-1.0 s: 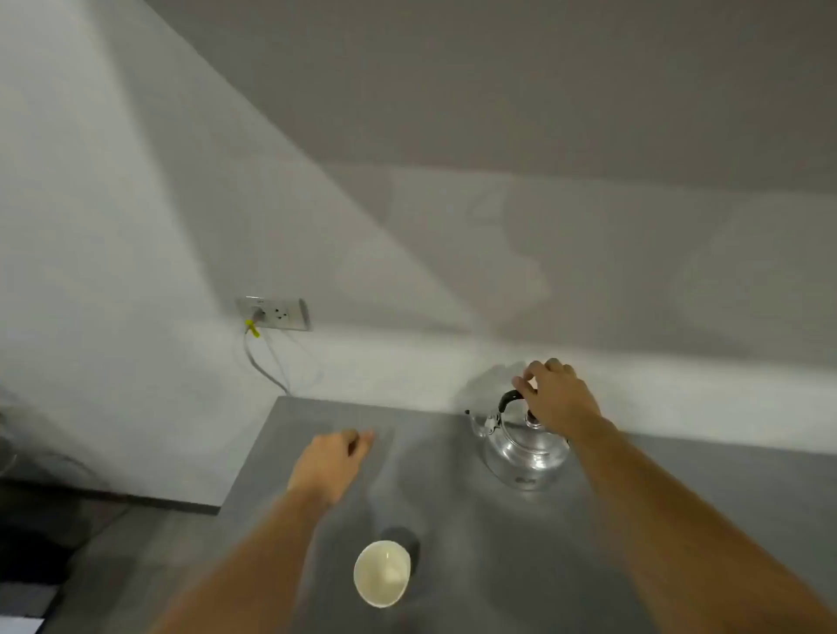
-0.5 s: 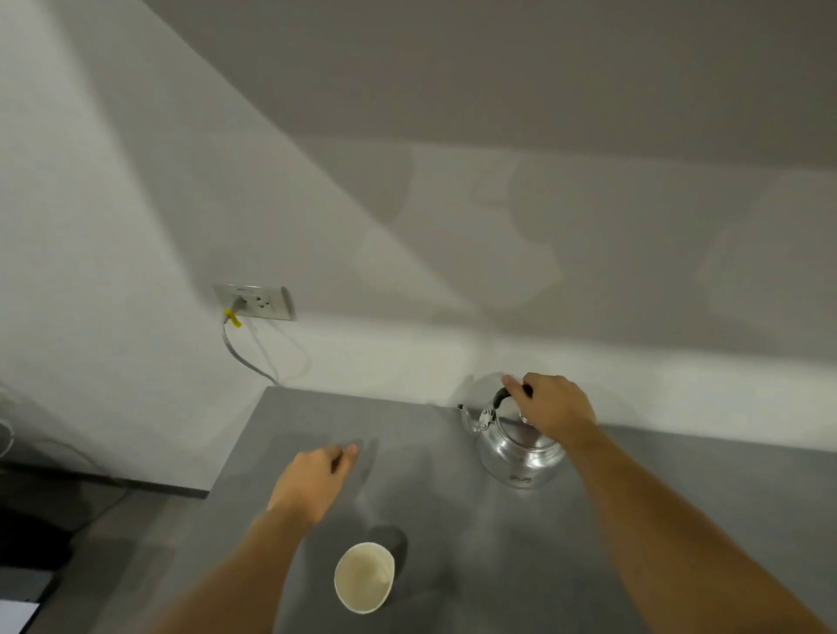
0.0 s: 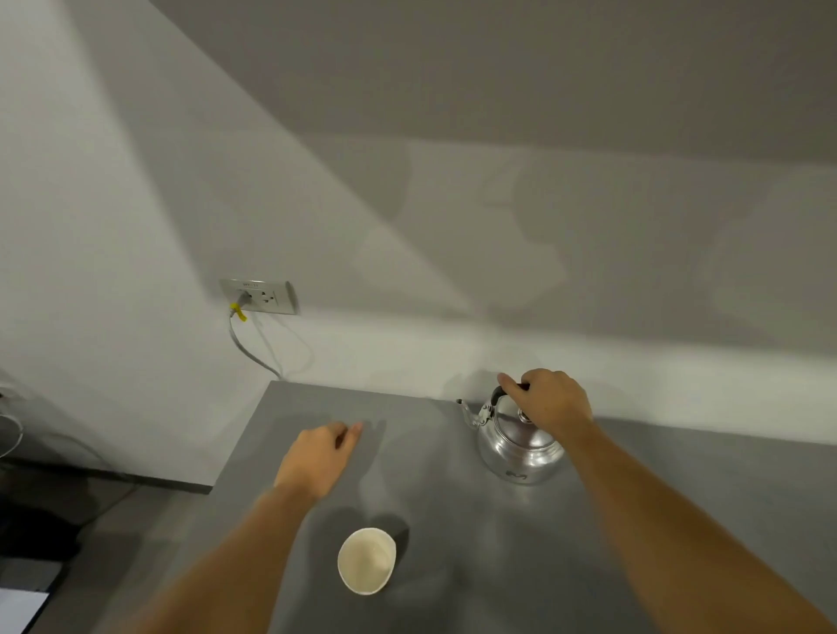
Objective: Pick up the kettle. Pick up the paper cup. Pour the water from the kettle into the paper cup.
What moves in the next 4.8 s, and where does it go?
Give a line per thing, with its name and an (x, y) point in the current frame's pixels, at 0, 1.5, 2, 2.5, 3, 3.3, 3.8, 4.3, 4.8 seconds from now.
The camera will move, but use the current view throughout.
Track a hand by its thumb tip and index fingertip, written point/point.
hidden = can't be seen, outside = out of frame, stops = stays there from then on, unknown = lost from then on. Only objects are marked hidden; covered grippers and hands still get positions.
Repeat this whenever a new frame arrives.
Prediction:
silver metal kettle: (521, 442) (458, 574) (462, 568) (465, 563) (470, 559) (471, 555) (474, 550) stops
left hand: (355, 423)/(340, 456) (384, 612)/(363, 541) (388, 599)/(374, 542) stops
right hand: (502, 375)/(530, 407) (383, 513)/(448, 522) (376, 512)/(429, 520) (373, 514)/(424, 526) (374, 514)/(422, 522) (373, 511)/(419, 523) (373, 508)/(414, 514) (371, 506)/(410, 513) (370, 511)/(402, 514)

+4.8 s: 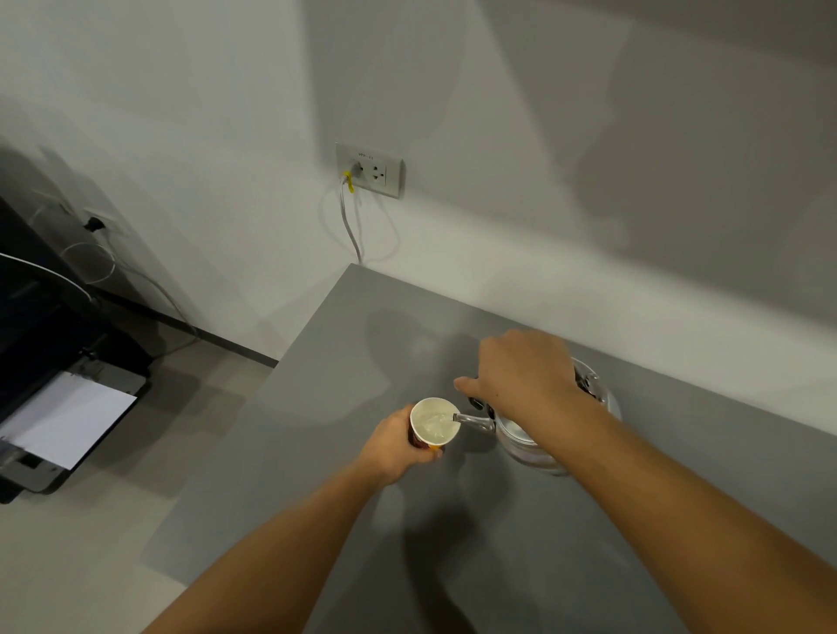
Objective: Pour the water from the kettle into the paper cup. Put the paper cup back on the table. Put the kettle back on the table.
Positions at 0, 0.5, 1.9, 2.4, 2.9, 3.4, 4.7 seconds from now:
silver metal kettle: (556, 418) (555, 413) (557, 419) (551, 439) (545, 459) (576, 473) (587, 355)
left hand: (443, 456)/(435, 413) (444, 455)/(435, 411) (445, 454)/(435, 411) (441, 457)/(435, 414) (446, 457)/(435, 417) (448, 387)/(439, 390) (494, 330)/(483, 341)
right hand: (464, 371)/(500, 376) (461, 365)/(498, 372) (470, 368)/(505, 376) (497, 380)/(551, 397) (537, 387)/(563, 427) (599, 391)/(637, 444) (583, 297)/(618, 320)

